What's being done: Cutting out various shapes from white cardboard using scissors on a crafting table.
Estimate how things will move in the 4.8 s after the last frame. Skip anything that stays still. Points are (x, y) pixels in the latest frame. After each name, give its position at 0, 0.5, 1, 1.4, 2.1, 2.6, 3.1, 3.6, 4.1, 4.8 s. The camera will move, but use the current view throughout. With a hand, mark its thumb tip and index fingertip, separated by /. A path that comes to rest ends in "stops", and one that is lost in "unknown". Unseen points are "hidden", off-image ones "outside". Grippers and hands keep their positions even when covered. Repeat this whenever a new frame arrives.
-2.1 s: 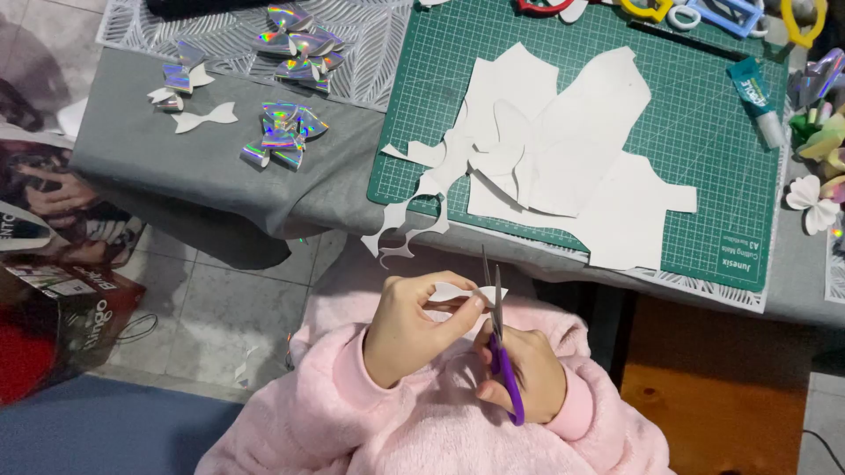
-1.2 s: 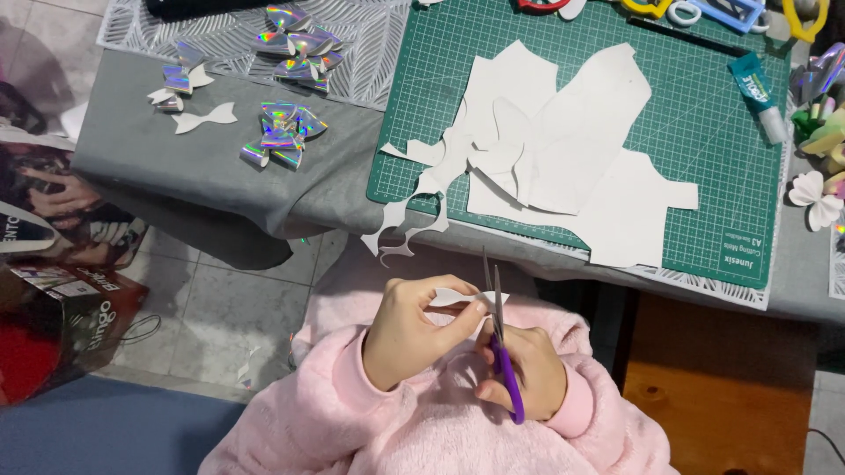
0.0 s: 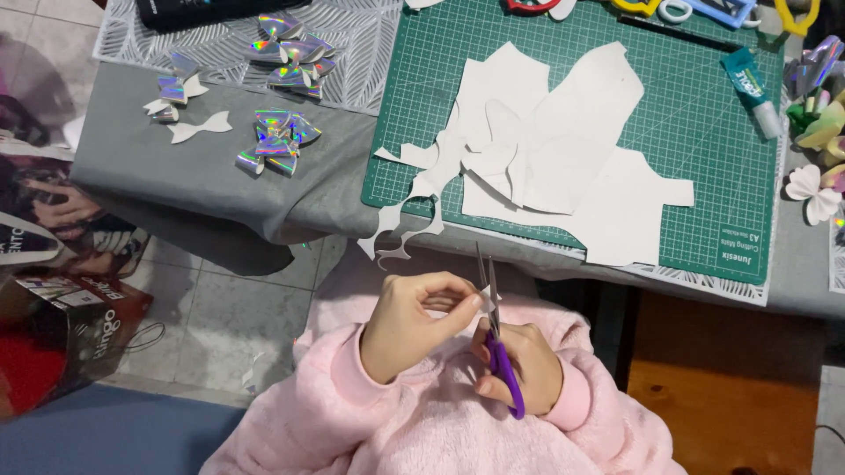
purple-handled scissors: (495, 335) (493, 343) (493, 345) (493, 344) (540, 347) (542, 299) (557, 253) (549, 252) (537, 348) (520, 338)
small bow-shaped cutout: (481, 301) (479, 311) (482, 311) (481, 310) (396, 228) (435, 235) (483, 274) (478, 270) (480, 274) (488, 282)
left hand: (474, 301)/(475, 297) (470, 311)/(468, 304) (471, 311)/(469, 304) (473, 310)/(471, 305) (377, 231)/(370, 222) (421, 226)/(418, 215) (463, 284)/(464, 273) (469, 289)/(481, 273) (466, 305)/(490, 271) (467, 320)/(496, 285)
right hand: (472, 390)/(487, 359) (478, 402)/(488, 369) (473, 400)/(491, 373) (471, 396)/(495, 375) (551, 378)/(535, 392) (502, 337)/(502, 330) (509, 267)/(511, 262) (513, 275)/(514, 265) (544, 414)/(560, 378) (525, 405)/(544, 367)

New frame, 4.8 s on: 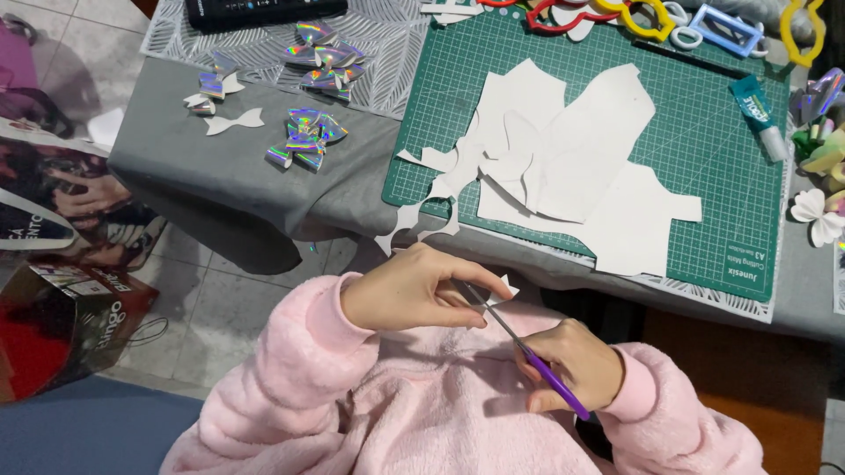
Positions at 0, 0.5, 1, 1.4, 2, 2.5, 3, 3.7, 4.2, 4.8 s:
purple-handled scissors: (526, 350) (524, 351) (524, 350) (524, 351) (535, 349) (544, 341) (703, 342) (654, 333) (655, 326) (659, 317)
small bow-shaped cutout: (494, 296) (496, 299) (497, 300) (496, 298) (328, 136) (333, 157) (346, 162) stops
gray tablecloth: (330, 187) (330, 187) (330, 187) (330, 187) (330, 187) (330, 187) (340, 201) (347, 203) (350, 200) (357, 199)
left hand: (476, 326)/(505, 294) (478, 330)/(507, 298) (480, 330)/(506, 295) (478, 329)/(507, 294) (338, 158)/(324, 125) (341, 168)/(325, 135) (119, 175)/(123, 163) (104, 158)/(102, 156) (143, 78)/(167, 86) (188, 12)/(182, 5)
right hand: (529, 415)/(548, 380) (525, 415)/(547, 381) (521, 408)/(549, 381) (515, 405)/(546, 381) (510, 396)/(533, 373) (507, 382)/(529, 366) (643, 325)/(654, 342) (595, 335)/(606, 329) (595, 331)/(608, 326) (600, 320)/(608, 324)

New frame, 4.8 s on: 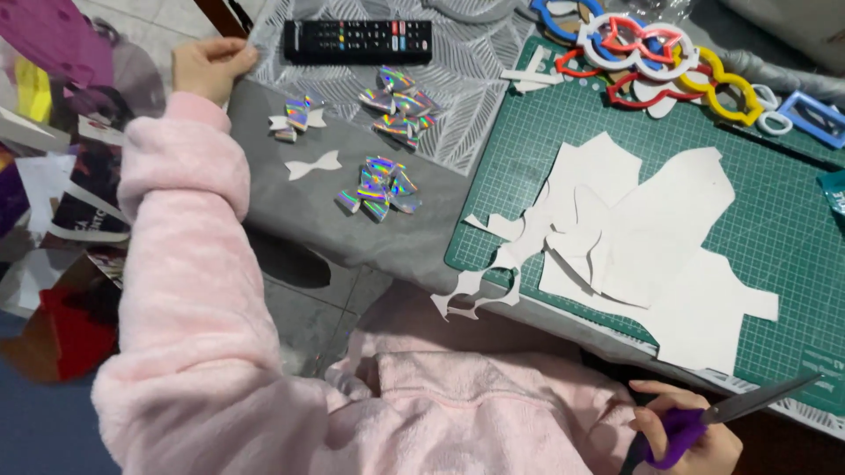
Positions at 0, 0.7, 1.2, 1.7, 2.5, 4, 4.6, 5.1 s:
purple-handled scissors: (708, 416) (645, 413) (637, 423) (626, 362) (631, 369) (533, 430) (537, 436) (537, 438)
white scrap strip with holographic back: (498, 267) (498, 267) (516, 279) (513, 291) (540, 348) (524, 372) (529, 378) (528, 380)
gray tablecloth: (393, 239) (387, 282) stops
left hand: (257, 57)/(253, 49) (493, 266)/(474, 258) (513, 279)/(497, 263) (501, 299)/(500, 285) (514, 371)/(509, 345) (521, 387)/(520, 383) (525, 396)/(522, 393) (525, 401)/(517, 395)
right hand: (639, 407)/(648, 412) (592, 416)/(608, 405) (584, 431)/(602, 419) (574, 381)/(586, 374) (560, 373)/(590, 385) outside/(517, 454) outside/(519, 461) outside/(525, 462)

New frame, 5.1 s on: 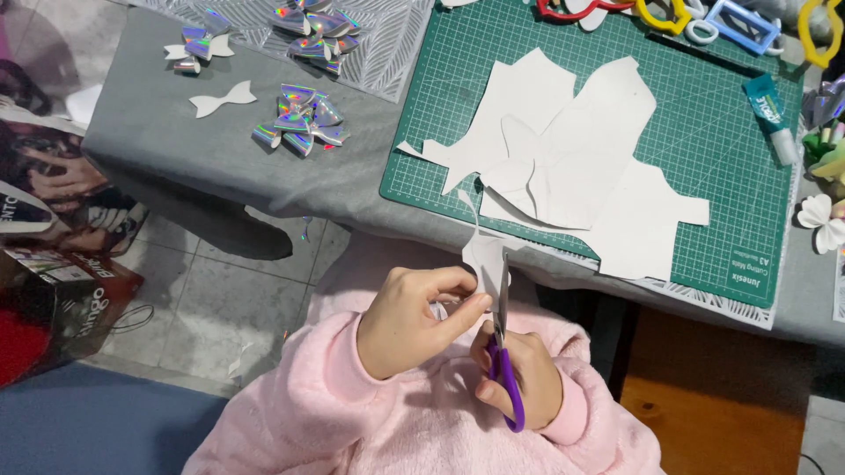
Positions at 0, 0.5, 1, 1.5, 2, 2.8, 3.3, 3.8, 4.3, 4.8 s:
white scrap strip with holographic back: (485, 272) (494, 274) (496, 275) (500, 281) (502, 284) (501, 287) (498, 291) (504, 296) stops
left hand: (485, 301)/(478, 299) (486, 299)/(484, 294) (487, 301)/(483, 298) (488, 311)/(485, 305) (487, 315)/(482, 310) (488, 314)/(483, 307) (488, 305)/(484, 302) (495, 309)/(493, 305) stops
right hand: (477, 391)/(490, 367) (478, 391)/(485, 363) (484, 396)/(496, 369) (490, 398)/(495, 364) (495, 404)/(509, 377) (494, 405)/(508, 380) (479, 405)/(493, 375) (475, 396)/(485, 362) (479, 401)/(483, 360) (480, 398)/(489, 367)

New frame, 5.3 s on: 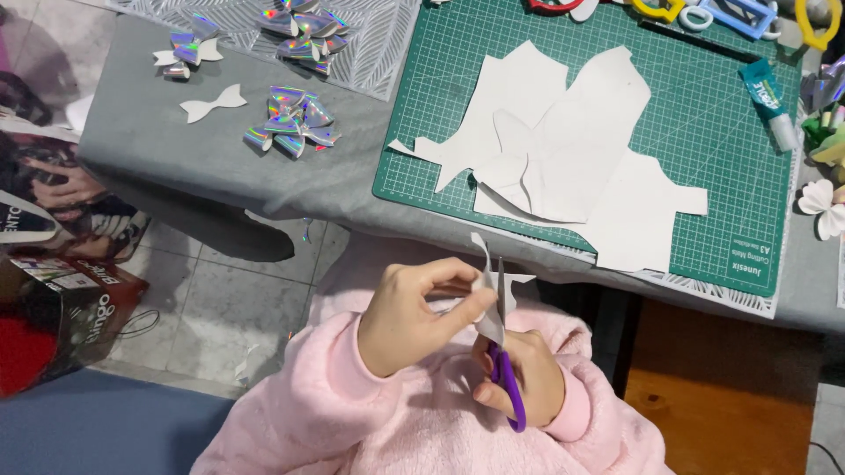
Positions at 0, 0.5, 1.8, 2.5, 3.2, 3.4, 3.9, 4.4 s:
purple-handled scissors: (500, 343) (504, 340) (502, 343) (504, 342) (506, 342) (505, 343) (508, 343) (542, 313)
white scrap strip with holographic back: (488, 296) (496, 295) (494, 300) (490, 302) (484, 305) (481, 307) (477, 306) (488, 322)
left hand: (489, 298)/(482, 289) (495, 297)/(489, 293) (495, 302)/(486, 299) (490, 303)/(477, 304) (487, 307)/(474, 307) (482, 309)/(472, 306) (479, 312)/(467, 305) (489, 332)/(474, 322)
right hand: (474, 397)/(490, 371) (481, 396)/(485, 373) (479, 396)/(485, 368) (489, 394)/(492, 371) (490, 396)/(491, 373) (489, 399)/(494, 376) (486, 394)/(499, 376) (503, 331)/(509, 330)

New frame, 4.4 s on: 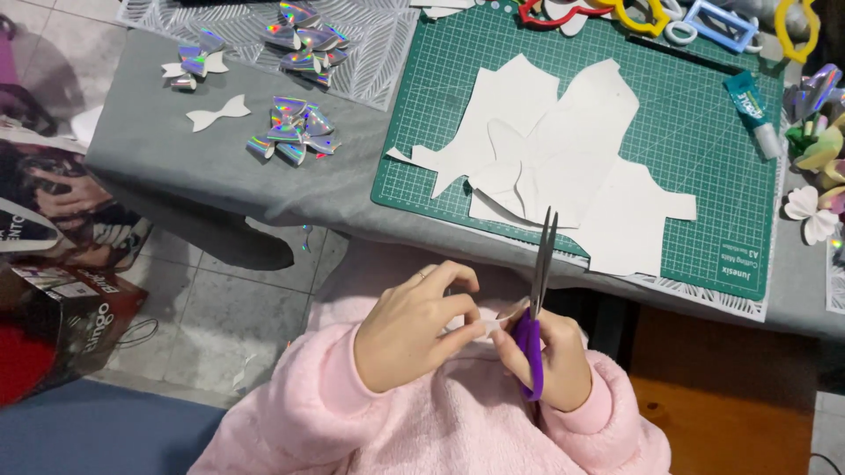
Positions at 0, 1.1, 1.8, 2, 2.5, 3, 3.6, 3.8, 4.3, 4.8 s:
purple-handled scissors: (533, 315) (528, 350) (494, 341) stops
white scrap strip with holographic back: (481, 325) (450, 281) (450, 288) (451, 289) (450, 291) (450, 292) (454, 300) (455, 306) stops
left hand: (481, 333)/(467, 324) (468, 294)/(466, 284) (469, 303)/(468, 294) (472, 304)/(469, 295) (472, 305)/(469, 297) (473, 308)/(472, 297) (482, 302)/(481, 302) stops
right hand: (496, 334)/(502, 333) (500, 387)/(509, 374) (478, 402)/(490, 370) (477, 400)/(490, 368) (473, 402)/(494, 375) (475, 401)/(501, 379) (471, 397)/(488, 370) (469, 393)/(476, 365) (474, 395)/(485, 366) (469, 390)/(481, 366)

